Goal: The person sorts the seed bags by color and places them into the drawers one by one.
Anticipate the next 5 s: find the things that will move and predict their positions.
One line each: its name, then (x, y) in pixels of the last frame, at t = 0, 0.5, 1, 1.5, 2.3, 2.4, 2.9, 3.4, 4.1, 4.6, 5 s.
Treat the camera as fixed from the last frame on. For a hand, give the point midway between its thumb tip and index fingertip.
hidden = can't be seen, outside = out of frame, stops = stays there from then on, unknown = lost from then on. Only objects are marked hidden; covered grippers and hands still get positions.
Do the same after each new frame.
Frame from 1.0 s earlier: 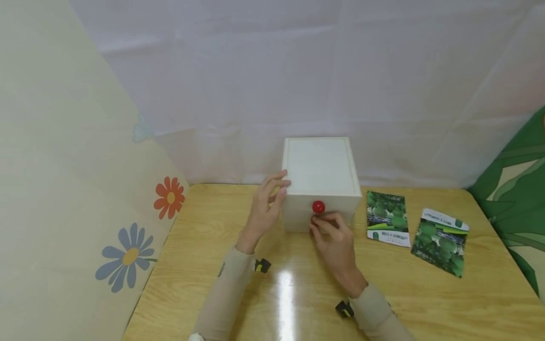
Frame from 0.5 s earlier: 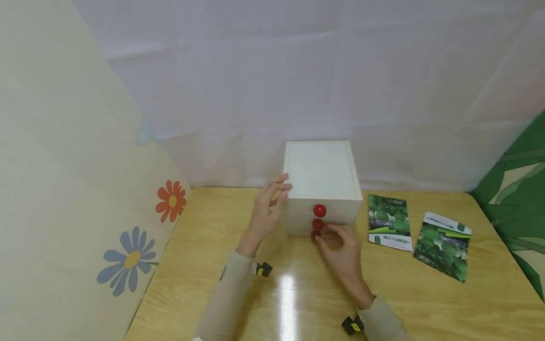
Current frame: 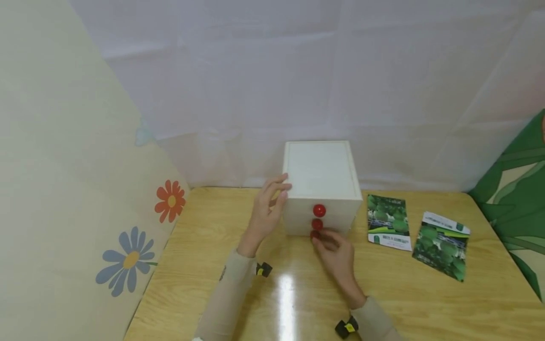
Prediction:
white plastic drawer with red knob: (306, 231) (307, 231) (307, 231) (307, 231) (308, 232) (308, 232) (316, 234) (317, 236) (318, 239) stops
right hand: (319, 239) (318, 237) (319, 235) (319, 236) (319, 237) (319, 237) (319, 242) (320, 246) (321, 255) (321, 262) (322, 263)

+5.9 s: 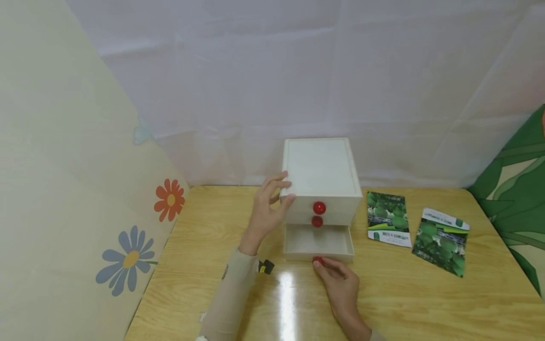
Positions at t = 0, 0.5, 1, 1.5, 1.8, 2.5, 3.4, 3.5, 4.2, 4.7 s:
white plastic drawer with red knob: (318, 242) (319, 245) (319, 249) (318, 253) (318, 255) (319, 259) (319, 261) stops
left hand: (296, 190) (296, 191) (295, 190) (295, 190) (295, 190) (295, 190) (295, 191) (294, 191) (310, 208) (347, 230)
right hand: (322, 264) (321, 270) (322, 277) (321, 285) (321, 290) (320, 298) (322, 303) (323, 305) (373, 303) (408, 264)

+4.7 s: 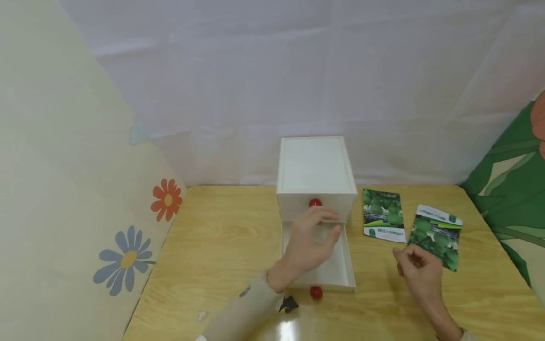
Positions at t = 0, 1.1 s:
left hand: (343, 225) (398, 240)
right hand: (403, 258) (439, 217)

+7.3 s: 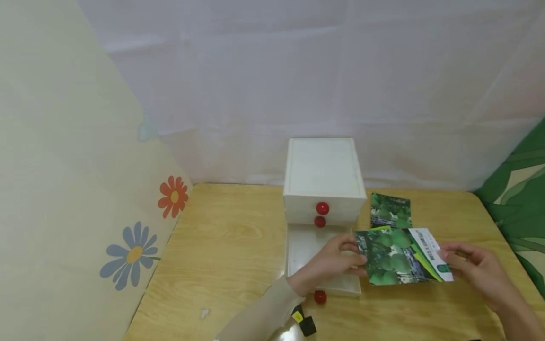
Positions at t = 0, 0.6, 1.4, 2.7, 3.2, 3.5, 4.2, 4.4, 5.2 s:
green and white seed bag: (403, 256) (388, 259) (353, 258) (323, 247) (322, 244) (321, 242) (321, 237) (321, 236) (319, 244)
left hand: (369, 258) (353, 263) (318, 259) (294, 258) (294, 257) (294, 254) (293, 247) (294, 245) (298, 244)
right hand: (444, 254) (430, 261) (396, 265) (361, 259) (359, 254) (358, 251) (356, 245) (356, 243) (359, 241)

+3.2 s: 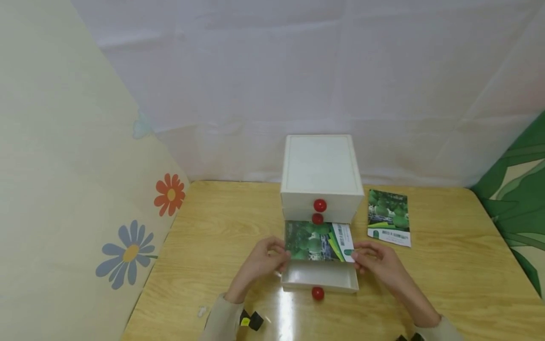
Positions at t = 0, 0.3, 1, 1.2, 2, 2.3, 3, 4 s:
left hand: (291, 254) (291, 252) (291, 245) (291, 243) (295, 241) (309, 246) (363, 260) (391, 240)
right hand: (356, 251) (356, 248) (354, 242) (353, 240) (357, 238) (364, 233) (385, 216) (405, 198)

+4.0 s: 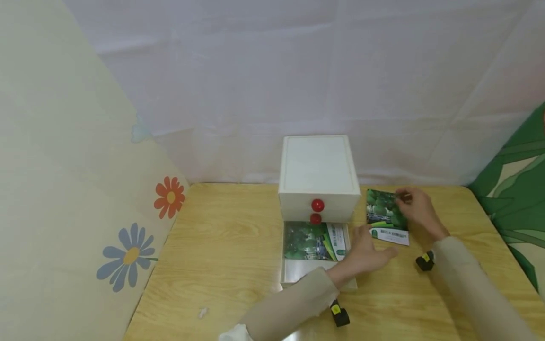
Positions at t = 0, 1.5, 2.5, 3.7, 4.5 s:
green and white seed bag: (387, 217) (390, 223) (401, 225) (403, 238) (387, 252)
left hand: (388, 238) (383, 240) (389, 241) (381, 246) (356, 247)
right hand: (402, 197) (407, 205) (426, 198) (433, 217) (423, 246)

